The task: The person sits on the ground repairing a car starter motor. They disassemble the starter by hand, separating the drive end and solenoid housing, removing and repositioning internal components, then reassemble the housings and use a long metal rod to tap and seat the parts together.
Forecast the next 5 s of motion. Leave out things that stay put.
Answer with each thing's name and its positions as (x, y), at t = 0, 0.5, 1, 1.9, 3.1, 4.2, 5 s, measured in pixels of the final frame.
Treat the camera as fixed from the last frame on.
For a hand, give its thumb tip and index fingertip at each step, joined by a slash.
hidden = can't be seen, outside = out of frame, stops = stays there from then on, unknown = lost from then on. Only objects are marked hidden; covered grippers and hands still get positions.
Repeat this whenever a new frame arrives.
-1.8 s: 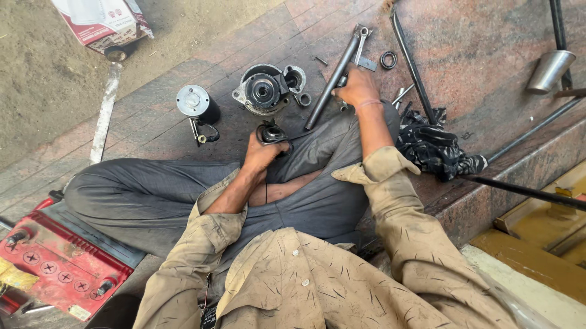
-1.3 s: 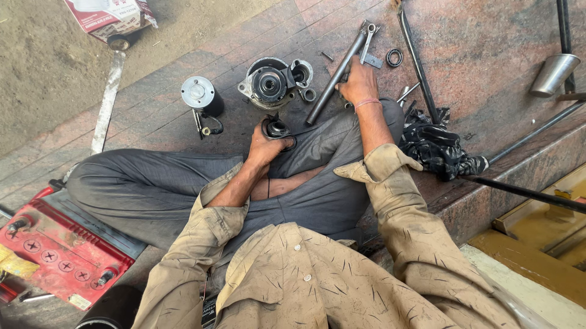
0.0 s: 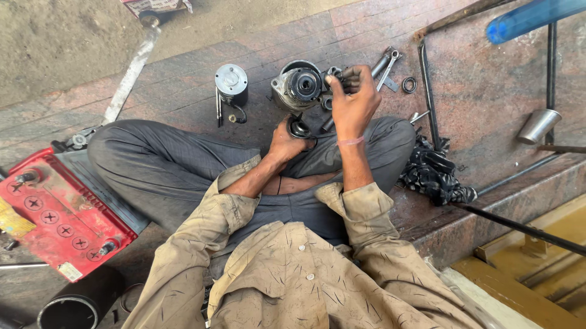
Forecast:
black cylindrical solenoid: (299, 128) (301, 128) (307, 136) (320, 137) (315, 141) (308, 139) (321, 135)
small metal solenoid plunger: (342, 80) (338, 79) (327, 70) stops
left hand: (313, 143)/(301, 118) (314, 144)/(302, 115) (319, 156)/(312, 125) (306, 167)/(307, 118) (307, 144)/(306, 130) (300, 142)/(304, 125) (312, 139)/(310, 126)
right hand: (326, 77)/(345, 77) (334, 79)/(345, 77) (318, 127)/(328, 122) (309, 156)/(325, 120) (337, 133)/(318, 137) (308, 167)/(336, 119) (306, 153)/(316, 119)

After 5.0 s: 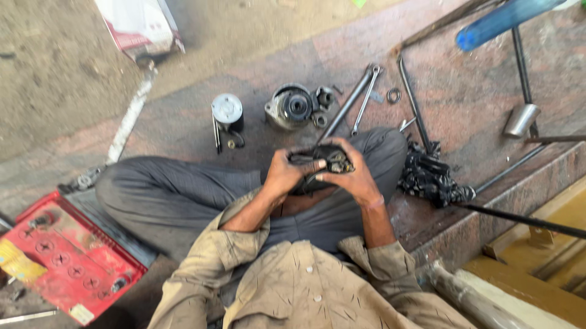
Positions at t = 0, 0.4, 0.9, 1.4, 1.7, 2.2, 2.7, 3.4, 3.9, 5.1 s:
black cylindrical solenoid: (330, 160) (326, 154) (326, 150) (361, 95) (357, 72) (347, 57) (344, 37) (338, 19) (333, 19) (364, 50)
grey starter drive-end housing: (292, 107) (292, 107) (292, 107) (292, 107) (292, 107) (292, 107) (305, 76) (319, 66) (325, 66) (327, 79)
left hand: (321, 165)/(316, 153) (318, 158)/(314, 149) (314, 160)/(308, 144) (279, 126)/(269, 123) (280, 121)/(275, 116) (284, 103)/(278, 96) (285, 84)/(279, 76) (282, 68)/(270, 24) (288, 65)/(276, 19) (318, 89)/(307, 48)
right hand: (318, 180)/(323, 146) (315, 174)/(318, 143) (318, 166)/(318, 139) (356, 110)/(367, 79) (353, 98)/(346, 58) (345, 83)/(335, 45) (344, 57)/(339, 25) (329, 39)/(338, 3) (333, 42)/(336, 2) (354, 74)/(362, 32)

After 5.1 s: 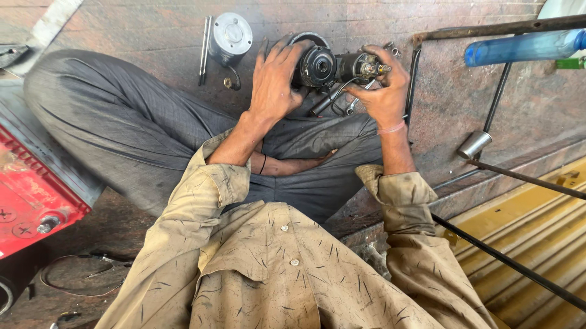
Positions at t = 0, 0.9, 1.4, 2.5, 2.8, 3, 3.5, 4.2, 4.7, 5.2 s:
black cylindrical solenoid: (361, 68) (354, 95) (319, 61) (297, 41) (302, 46) (306, 47) (320, 44) (325, 9) (326, 3) outside
grey starter drive-end housing: (313, 65) (311, 91) (296, 74) (295, 82) (305, 78) (312, 75) (329, 68) (340, 37) (344, 28) (354, 3)
small dark screw: hidden hidden hidden hidden hidden hidden hidden hidden (361, 23) (366, 4)
left hand: (305, 87)/(308, 43) (321, 124)/(313, 78) (304, 100)/(293, 67) (291, 112)/(264, 25) (322, 75)/(292, 17) (325, 74)/(298, 20) (336, 75)/(316, 12) (343, 48)/outside (346, 42)/outside (356, 20)/outside
right hand: (343, 86)/(366, 50) (331, 118)/(361, 75) (306, 88)/(325, 39) (302, 68)/(306, 20) (312, 61)/(305, 25) (305, 70)/(309, 26) (355, 69)/(368, 12) (358, 45)/(358, 41) (365, 33)/(368, 27) (375, 12)/(379, 5)

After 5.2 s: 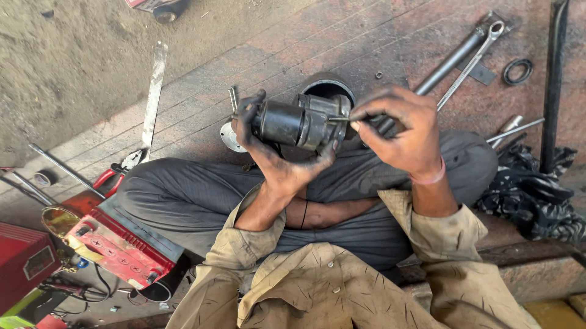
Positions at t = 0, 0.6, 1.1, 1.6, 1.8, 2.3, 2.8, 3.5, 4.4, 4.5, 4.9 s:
black cylindrical solenoid: (279, 123) (282, 94) (282, 95) (280, 93) (281, 93) (284, 94) (284, 101) (288, 90) (290, 104) (290, 114) (271, 162)
grey starter drive-end housing: (326, 116) (320, 79) (317, 77) (314, 75) (314, 76) (316, 78) (319, 84) (318, 70) (325, 87) (332, 104) (321, 163)
small dark screw: (339, 119) (336, 94) (333, 88) (330, 90) (330, 90) (331, 93) (330, 96) (334, 87) hidden hidden hidden
left hand: (330, 142)/(253, 110) (334, 117)/(251, 81) (333, 115)/(252, 80) (334, 116)/(251, 80) (334, 114)/(251, 83) (330, 112)/(261, 84) (328, 123)/(259, 94) (332, 118)/(262, 79) (336, 117)/(268, 94) (339, 130)/(268, 108) (322, 175)/(237, 155)
right hand: (358, 122)/(360, 114) (347, 100)/(355, 93) (342, 91)/(341, 68) (330, 95)/(334, 83) (331, 94)/(337, 82) (333, 100)/(337, 87) (334, 103)/(335, 88) (337, 93)/(336, 76) (338, 108)/(329, 89) (356, 108)/(345, 92) (455, 115)/(476, 114)

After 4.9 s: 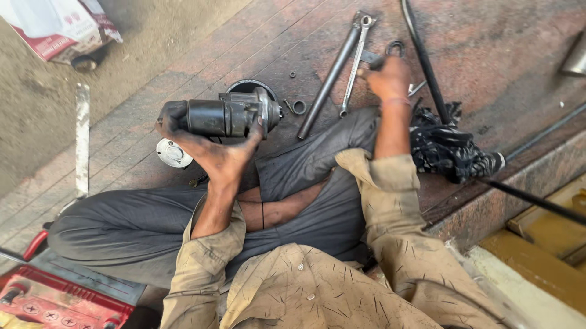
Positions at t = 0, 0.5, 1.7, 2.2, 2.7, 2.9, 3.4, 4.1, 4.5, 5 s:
black cylindrical solenoid: (205, 117) (214, 155) (233, 161) (235, 159) (246, 144) (249, 136) (249, 130) (247, 123) (248, 116) (251, 115)
grey starter drive-end housing: (251, 110) (260, 153) (274, 164) (278, 162) (286, 145) (288, 137) (288, 132) (288, 127) (287, 119) (289, 117)
long T-handle socket wrench: (417, 89) hidden (448, 98) (476, 67) (365, 67) (367, 68) (365, 71) (359, 60) (356, 49) (359, 50)
black patterned rag: (447, 148) (447, 148) (434, 172) (447, 166) stops
left hand: (257, 126)/(169, 111) (263, 153)/(188, 149) (281, 161)/(201, 157) (283, 160)/(204, 153) (290, 144)/(215, 135) (292, 138)/(223, 126) (295, 134)/(222, 119) (293, 123)/(217, 114) (291, 110)/(217, 109) (294, 112)/(220, 109)
right hand: (360, 72)/(376, 68) (412, 99)/(416, 99) (435, 139)/(444, 136) (540, 140)/(538, 131) (422, 90)/(420, 86) (427, 89)/(423, 84) (427, 92)/(423, 84) (415, 77)/(408, 70) (413, 58)/(402, 57) (415, 67)/(406, 56)

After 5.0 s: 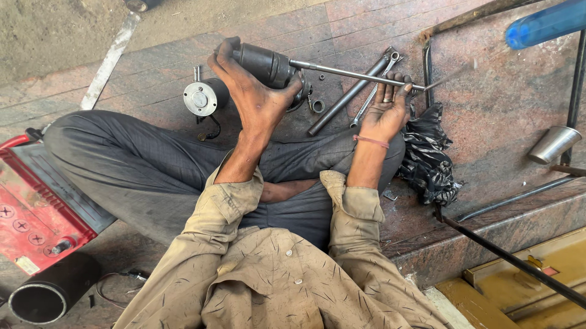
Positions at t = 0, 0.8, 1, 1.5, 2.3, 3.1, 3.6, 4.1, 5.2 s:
black cylindrical solenoid: (256, 62) (256, 58) (255, 58) (256, 57) (256, 56) (258, 57) (255, 61) (251, 73) (235, 77)
grey starter drive-end housing: (291, 79) (291, 75) (290, 74) (290, 74) (290, 73) (293, 76) (285, 83) (281, 95) (267, 97)
long T-handle socket wrench: (364, 78) (372, 72) (370, 71) (370, 74) (370, 68) (384, 78) (453, 170) (436, 175) (436, 175)
left hand: (296, 79)/(229, 41) (298, 76)/(229, 39) (297, 74)/(228, 37) (297, 72)/(229, 36) (294, 70)/(228, 33) (299, 73)/(236, 34) (243, 58)/(233, 36) (238, 67)/(229, 48) (258, 106)/(218, 51)
right hand: (412, 85)/(407, 75) (414, 74)/(411, 70) (407, 80)/(408, 63) (402, 82)/(401, 69) (402, 80)/(401, 67) (414, 76)/(410, 77) (472, 164)/(468, 172) (323, 117)/(324, 99) (294, 116)/(292, 111)

